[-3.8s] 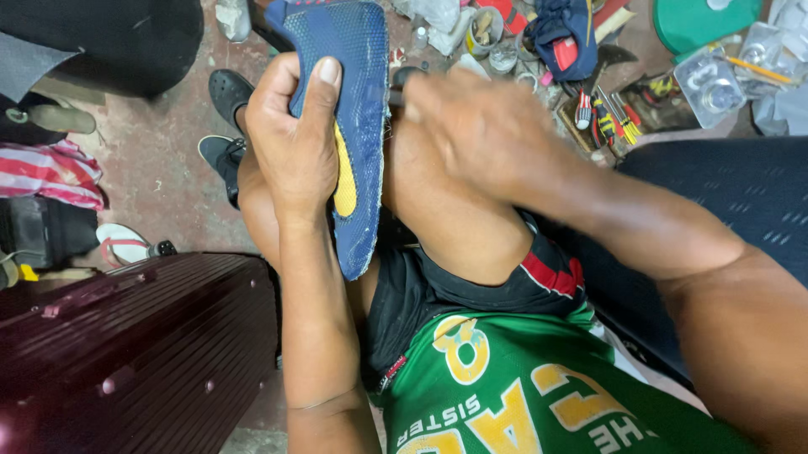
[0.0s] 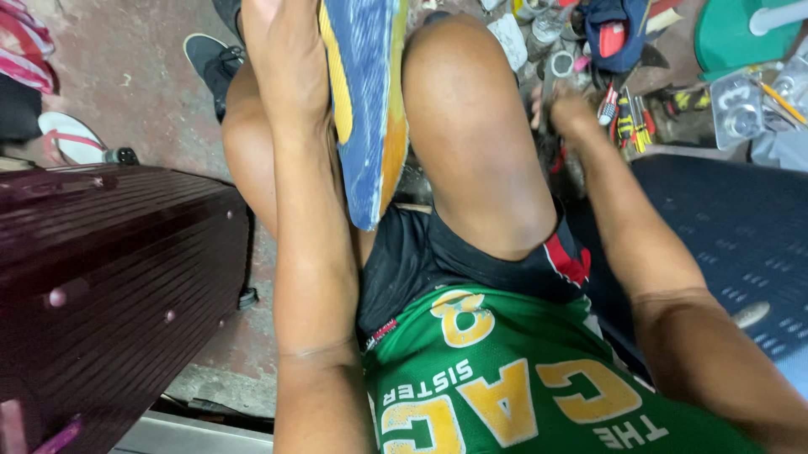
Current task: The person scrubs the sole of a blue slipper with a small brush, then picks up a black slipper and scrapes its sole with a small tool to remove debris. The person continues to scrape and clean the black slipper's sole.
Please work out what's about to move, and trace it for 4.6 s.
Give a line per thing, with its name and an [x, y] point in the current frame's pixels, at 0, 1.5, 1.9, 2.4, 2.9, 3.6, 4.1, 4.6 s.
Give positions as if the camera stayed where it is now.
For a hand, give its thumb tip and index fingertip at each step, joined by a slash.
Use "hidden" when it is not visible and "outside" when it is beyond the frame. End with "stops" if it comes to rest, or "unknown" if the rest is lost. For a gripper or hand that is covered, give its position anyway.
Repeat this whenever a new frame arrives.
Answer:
blue sneaker with yellow swoosh and detached sole: [366, 101] [440, 83] [425, 81] outside stops
small white cleaning wad: hidden hidden [507, 90] [501, 70] [496, 74] [507, 54] [479, 37] [483, 40]
left hand: outside [414, 62]/[406, 98] [408, 69]/[395, 96] [500, 66]/[500, 60] [486, 67]/[488, 50] [477, 38]/[472, 20] [474, 40]/[475, 18] [479, 31]/[476, 20]
right hand: [544, 88]/[532, 90] [532, 87]/[528, 76] [508, 85]/[508, 86] [505, 73]/[503, 71] [502, 81]/[496, 78] [510, 53]/[512, 53] [484, 37]/[484, 35] [489, 40]/[478, 40]

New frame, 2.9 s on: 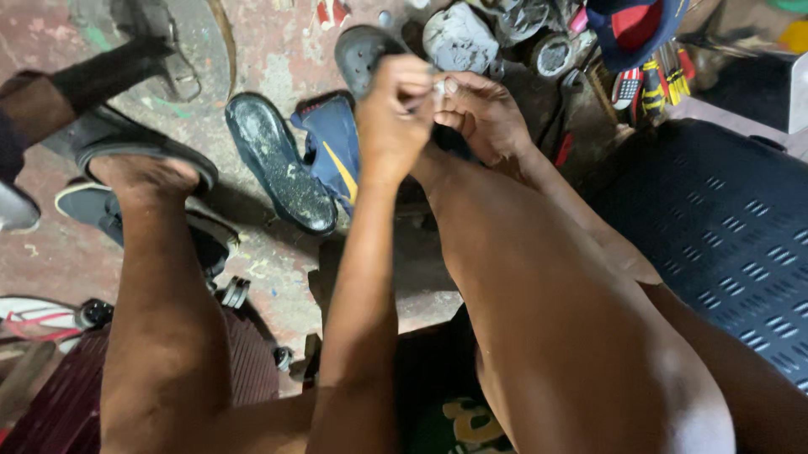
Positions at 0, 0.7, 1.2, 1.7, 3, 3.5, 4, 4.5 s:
blue sneaker with yellow swoosh and detached sole: [332, 149] [332, 149] [332, 149] [332, 149] [332, 149] [342, 164] hidden hidden
small white cleaning wad: [441, 90] [447, 64] [391, 42] [398, 36] [437, 63] [451, 80] outside outside
small clear plastic bottle: hidden [374, 10] [366, 67] [372, 58] hidden hidden [482, 299] hidden
left hand: [421, 91]/[414, 68] [387, 28]/outside [387, 76]/[371, 34] [389, 63]/[375, 35] unknown
right hand: [452, 86]/[440, 79] [452, 62]/[456, 60] [398, 40]/[397, 34] [409, 36]/[389, 36] [442, 65]/[432, 54] [460, 85]/[455, 77] outside outside

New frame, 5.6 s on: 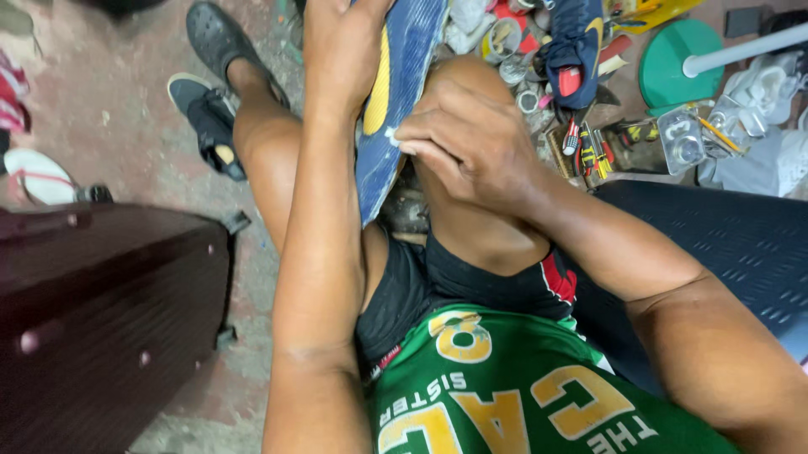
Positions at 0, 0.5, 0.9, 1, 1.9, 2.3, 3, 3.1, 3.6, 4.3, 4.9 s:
blue sneaker with yellow swoosh and detached sole: [396, 95] hidden hidden hidden [552, 13] [601, 21] [447, 151] [428, 162] [318, 187] [282, 213] [285, 217]
small white cleaning wad: [393, 135] [384, 185] [406, 215] [453, 136] outside [454, 87] [442, 109] [450, 138] [375, 184] hidden hidden
right hand: [405, 158]/[400, 145] [404, 187]/[398, 176] [427, 207]/[420, 203] [450, 151]/[453, 144] [491, 2]/outside [479, 90]/[483, 84] [449, 114]/[455, 108] [453, 129]/[456, 118] [358, 200]/[339, 169] [345, 216]/[319, 195] [328, 234]/[303, 215]

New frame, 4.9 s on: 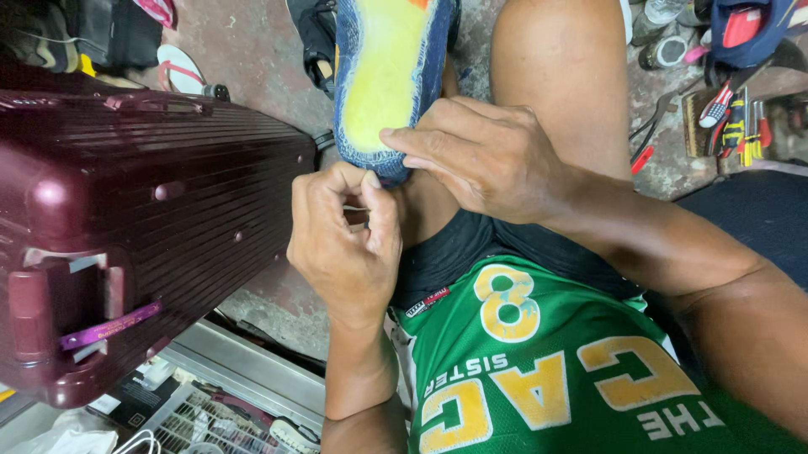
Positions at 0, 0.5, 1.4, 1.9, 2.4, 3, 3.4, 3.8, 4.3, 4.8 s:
blue sneaker with yellow swoosh and detached sole: [385, 78] [385, 79] [376, 84] [379, 88] [374, 89] [383, 88] [383, 61] [455, 7] [417, 11] [429, 54]
small white cleaning wad: hidden hidden hidden hidden hidden hidden [474, 82] [527, 76] [500, 63] [453, 45]
left hand: [370, 174]/[359, 178] [375, 170]/[354, 171] [365, 171]/[355, 173] [367, 168]/[345, 171] [359, 166]/[354, 159] [309, 196]/[336, 175] [336, 112]/[357, 66] [459, 41]/[452, 14] [479, 113]/[457, 72] [448, 118]/[444, 91]
right hand: [410, 161]/[390, 132] [410, 157]/[394, 127] [404, 160]/[388, 133] [410, 151]/[391, 122] [406, 152]/[388, 125] [413, 141]/[395, 110] [459, 106]/[484, 54] [526, 83]/[547, 67] [492, 58]/[499, 46] [449, 50]/[457, 41]

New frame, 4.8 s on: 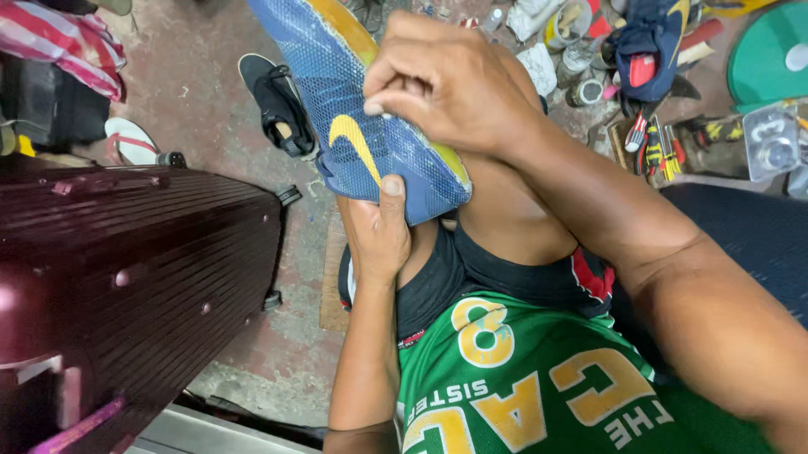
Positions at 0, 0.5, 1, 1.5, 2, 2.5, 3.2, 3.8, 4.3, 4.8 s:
blue sneaker with yellow swoosh and detached sole: [366, 120] [383, 130] [387, 133] [386, 142] [385, 135] [401, 128] [418, 135] [451, 168] [455, 150] [483, 110]
small white cleaning wad: [385, 113] [397, 112] [422, 151] [444, 185] [426, 154] hidden hidden [426, 49] [474, 64] [522, 78]
left hand: [390, 176]/[385, 148] [382, 196]/[383, 147] [379, 201]/[378, 144] [386, 202]/[383, 149] [381, 208]/[378, 151] [409, 215]/[402, 168] [441, 230]/[428, 191] [479, 206]/[371, 84] [495, 190]/[416, 44] [502, 163]/[449, 38]
right hand: [382, 118]/[389, 110] [391, 99]/[401, 99] [402, 171]/[405, 164] [444, 181]/[412, 163] [433, 154]/[431, 141] [395, 87]/[405, 76] outside [432, 39]/[432, 40] [477, 114]/[489, 100] [529, 89]/[555, 72]

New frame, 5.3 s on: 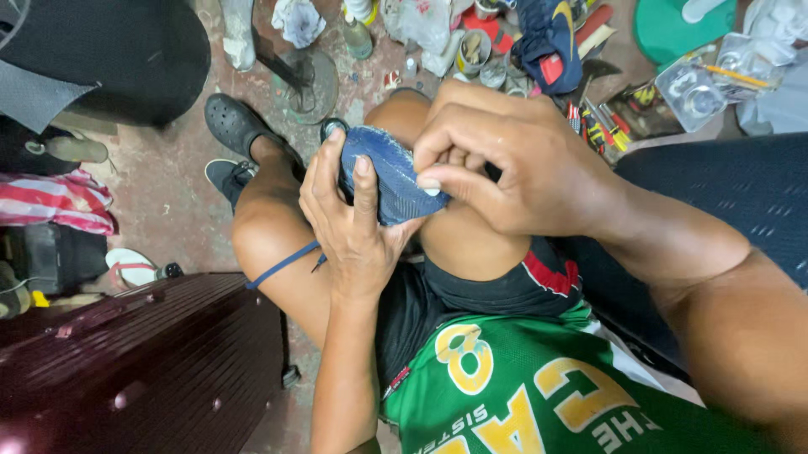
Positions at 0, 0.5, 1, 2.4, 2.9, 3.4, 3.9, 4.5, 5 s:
blue sneaker with yellow swoosh and detached sole: [389, 174] [388, 198] [388, 209] [287, 276] [288, 280] [273, 314] [305, 161] [443, 49] hidden
small white cleaning wad: [431, 189] [452, 212] [399, 195] hidden hidden hidden [428, 158] hidden hidden
left hand: [437, 194]/[362, 156] [470, 239]/[387, 195] [478, 240]/[358, 221] [212, 282]/[198, 241] [230, 290]/[221, 248] [223, 300]/[206, 290] [343, 233]/[365, 193] [381, 146]/[384, 123] [240, 85]/[220, 69]
right hand: [433, 179]/[434, 161] [451, 204]/[443, 191] [397, 192]/[393, 178] [321, 267]/[308, 268] [319, 299]/[301, 299] [349, 356]/[340, 352] [435, 115]/[398, 166] [505, 68]/[493, 59] [482, 68]/[500, 57]

